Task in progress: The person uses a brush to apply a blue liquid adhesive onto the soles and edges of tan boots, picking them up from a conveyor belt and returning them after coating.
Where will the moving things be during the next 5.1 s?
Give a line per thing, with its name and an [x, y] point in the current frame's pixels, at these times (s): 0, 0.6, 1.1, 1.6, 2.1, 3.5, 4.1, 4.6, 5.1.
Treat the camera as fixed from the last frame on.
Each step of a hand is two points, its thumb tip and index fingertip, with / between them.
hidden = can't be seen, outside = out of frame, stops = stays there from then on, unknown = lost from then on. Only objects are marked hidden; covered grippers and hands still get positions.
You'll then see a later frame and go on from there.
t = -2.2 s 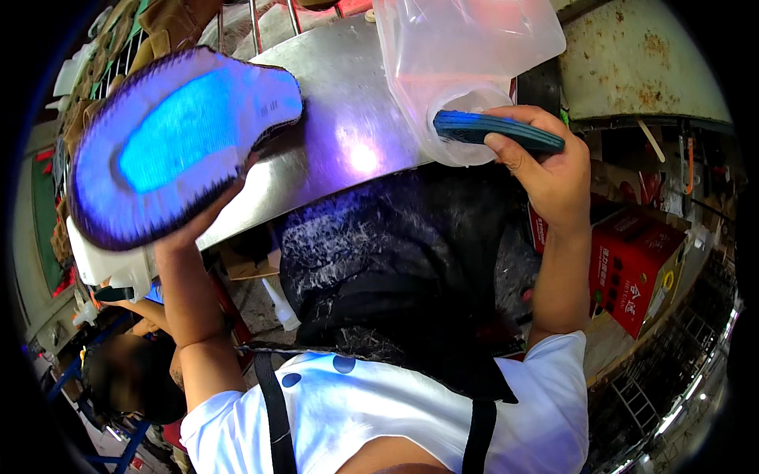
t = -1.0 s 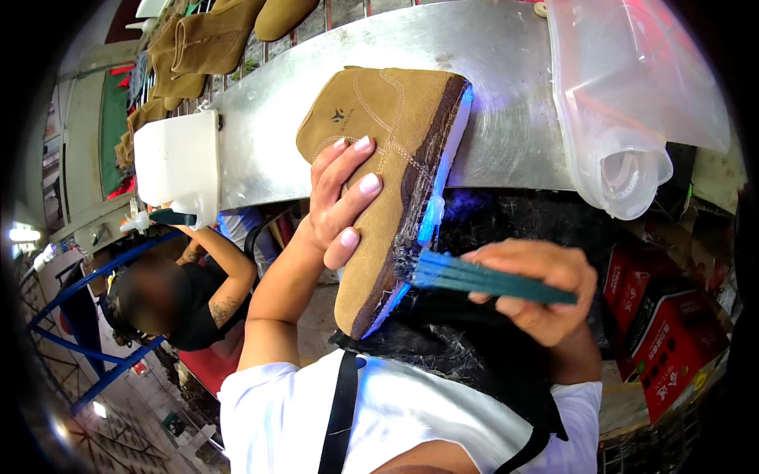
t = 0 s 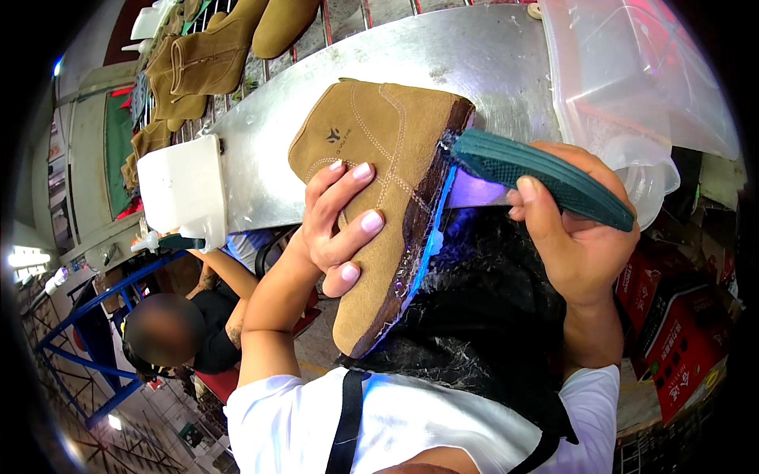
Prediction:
teal-handled glue brush: [536, 175] [520, 236] [520, 257] [513, 336] [582, 303] outside hidden hidden hidden
tan suede ankle boot: [385, 192] [384, 188] [382, 194] [392, 224] [416, 238] [462, 230] [546, 160] [507, 79] [466, 51]
left hand: [391, 246]/[359, 256] [391, 253]/[371, 265] [371, 251]/[380, 227] [387, 240]/[387, 232] [421, 216]/[412, 196] [460, 209]/[473, 129] [488, 188]/[557, 32] [446, 208]/[485, 17] [415, 181]/outside
right hand: [524, 182]/[535, 155] [511, 251]/[518, 213] [512, 280]/[521, 243] [507, 359]/[517, 318] [588, 338]/[584, 291] outside unknown

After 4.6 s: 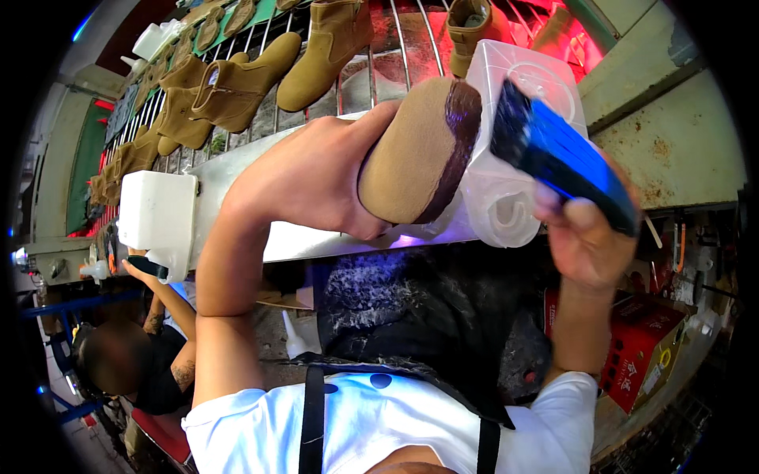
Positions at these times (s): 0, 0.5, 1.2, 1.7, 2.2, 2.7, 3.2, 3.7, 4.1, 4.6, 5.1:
teal-handled glue brush: [563, 158] [550, 131] [484, 199] [458, 200] [557, 226] [534, 225] [510, 223] [507, 269] [510, 254] [485, 285] [496, 265]
tan suede ankle boot: [417, 152] [398, 138] [388, 139] [376, 146] [335, 138] [319, 141] [376, 241] [369, 245] [374, 247] [370, 244] [364, 247]
left hand: [384, 223]/[410, 119] [364, 214]/[394, 100] [366, 202]/[391, 89] [361, 183]/[385, 81] [345, 234]/[341, 158] [336, 231]/[315, 165] [346, 255]/[371, 164] [353, 284]/[375, 167] [356, 295]/[369, 162] [357, 282]/[366, 157] [355, 270]/[369, 163]
right hand: [566, 216]/[563, 146] [556, 188]/[550, 118] [500, 211]/[487, 174] [466, 217]/[459, 185] [556, 222]/[559, 215] [539, 224]/[535, 219] [551, 223]/[523, 211] [530, 294]/[524, 248] [506, 278]/[514, 229] [487, 306]/[492, 268] [527, 268]/[512, 242]

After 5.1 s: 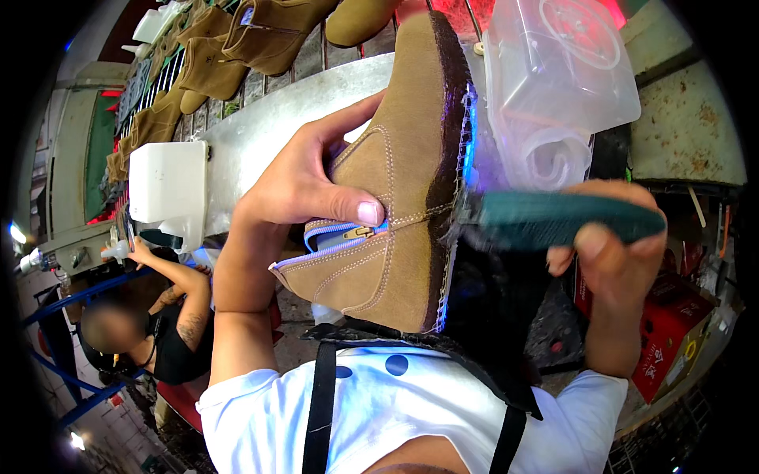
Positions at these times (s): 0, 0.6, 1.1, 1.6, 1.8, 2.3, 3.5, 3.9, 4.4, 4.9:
teal-handled glue brush: [557, 220] [586, 139] [537, 219] [518, 242] [514, 248] [514, 299] [555, 306] [562, 355] [583, 295] [639, 262]
tan suede ankle boot: [397, 192] [389, 193] [382, 191] [377, 193] [374, 196] [357, 195] [357, 197] [360, 195] [349, 188] [324, 212]
left hand: [386, 218]/[403, 99] [367, 233]/[397, 104] [367, 232]/[387, 98] [362, 215]/[387, 98] [354, 204]/[383, 100] [347, 165]/[382, 102] [350, 137]/[379, 79] [344, 107]/[379, 102] [319, 116]/[366, 123] [316, 151]/[375, 158]
right hand: [595, 228]/[576, 195] [595, 198]/[590, 133] [534, 243]/[547, 197] [519, 266]/[529, 216] [520, 274]/[521, 229] [545, 301]/[523, 269] [554, 357]/[567, 279] [571, 368]/[587, 311] [580, 331]/[584, 275] [659, 276]/[630, 257]

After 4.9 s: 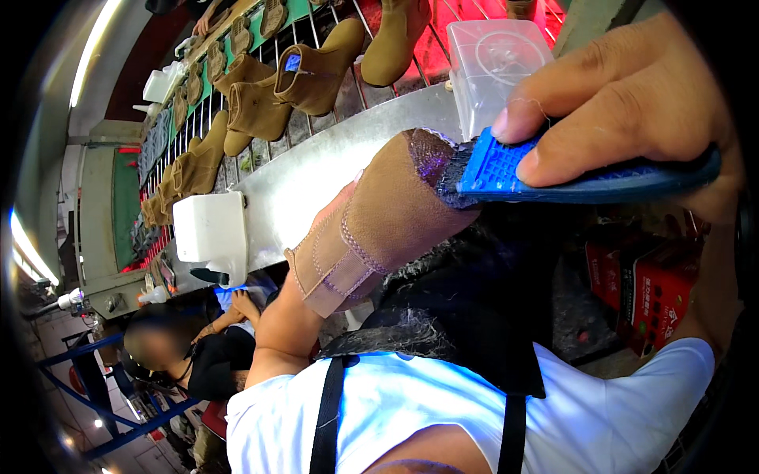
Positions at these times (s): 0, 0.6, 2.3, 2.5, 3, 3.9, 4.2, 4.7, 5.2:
teal-handled glue brush: [575, 175] [577, 195] [510, 232] [514, 234] [615, 213] [619, 263] [608, 263] [583, 232] [549, 184]
tan suede ankle boot: [382, 219] [377, 232] [363, 256] [363, 256] [269, 112] [469, 18] [474, 30] outside outside
left hand: [370, 173]/[415, 174] [361, 214]/[419, 230] [374, 239]/[430, 261] [381, 240]/[435, 270] [252, 149]/[279, 97] outside [484, 7]/[496, 13] outside [376, 166]/[374, 159]
right hand: [599, 184]/[562, 170] [590, 199]/[550, 188] [532, 250]/[518, 241] [534, 254]/[522, 248] [630, 233]/[626, 212] [622, 265]/[619, 263] [612, 266]/[611, 261] [575, 246]/[603, 226] [552, 204]/[556, 171]

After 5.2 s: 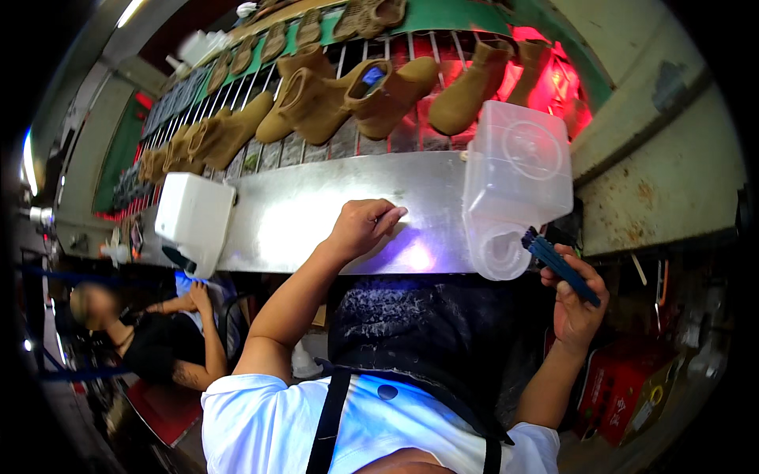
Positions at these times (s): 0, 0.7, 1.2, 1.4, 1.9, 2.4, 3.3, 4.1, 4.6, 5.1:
teal-handled glue brush: [561, 267] [551, 272] [539, 253] [547, 262] [549, 255] [529, 256] [539, 269] [433, 273] [433, 262] [446, 240]
tan suede ankle boot: [320, 107] [327, 108] [326, 209] [341, 223] [348, 164] [351, 157] [348, 261] [361, 268] [361, 261] [361, 259]
left hand: [396, 211]/[396, 203] [315, 80]/[305, 88] [283, 177]/[276, 161] [323, 233]/[352, 190] [365, 218]/[361, 116] [377, 219]/[368, 167] [293, 236]/[336, 214] [373, 296]/[328, 292] [372, 298]/[334, 292] [369, 302]/[334, 289]
right hand: [559, 284]/[570, 256] [567, 288]/[559, 259] [550, 251]/[548, 243] [557, 249]/[554, 248] [551, 252]/[556, 243] [530, 250]/[534, 246] [550, 265]/[543, 263] [433, 289]/[431, 268] [431, 273]/[433, 257] [440, 249]/[442, 230]

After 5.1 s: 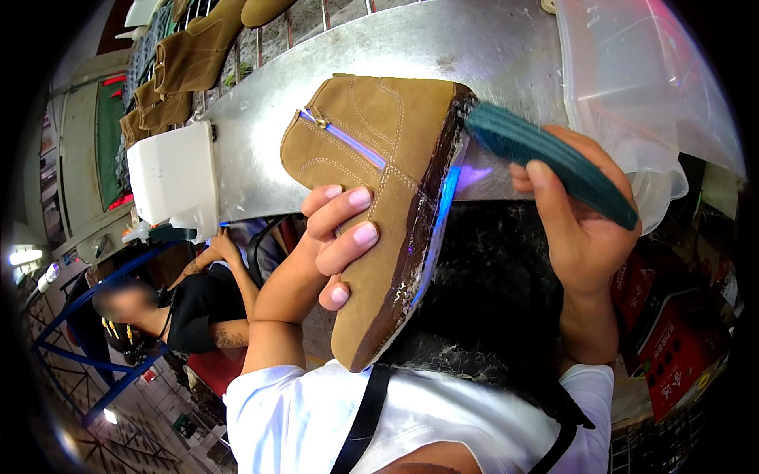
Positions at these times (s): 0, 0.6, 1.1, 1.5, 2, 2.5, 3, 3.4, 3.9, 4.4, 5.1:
teal-handled glue brush: [548, 160] [523, 248] [525, 299] [520, 387] [521, 431] [599, 343] [554, 444] outside outside hidden hidden
tan suede ankle boot: [385, 196] [384, 200] [389, 212] [399, 236] [414, 240] [421, 242] [435, 250] [469, 236] [541, 208] [538, 130] [463, 68]
left hand: [409, 264]/[339, 286] [397, 288]/[357, 304] [407, 266]/[373, 298] [404, 258]/[394, 278] [427, 228]/[406, 229] [430, 234]/[426, 255] [438, 228]/[446, 235] [460, 220]/[487, 171] [495, 209]/[586, 104] [466, 222]/[551, 0] [401, 195]/outside
right hand: [536, 176]/[539, 138] [509, 262]/[518, 224] [523, 317]/[519, 285] [512, 391]/[524, 371] [530, 411]/[551, 390] [603, 359]/[602, 314] [543, 460]/[569, 424] outside/[575, 469] outside unknown

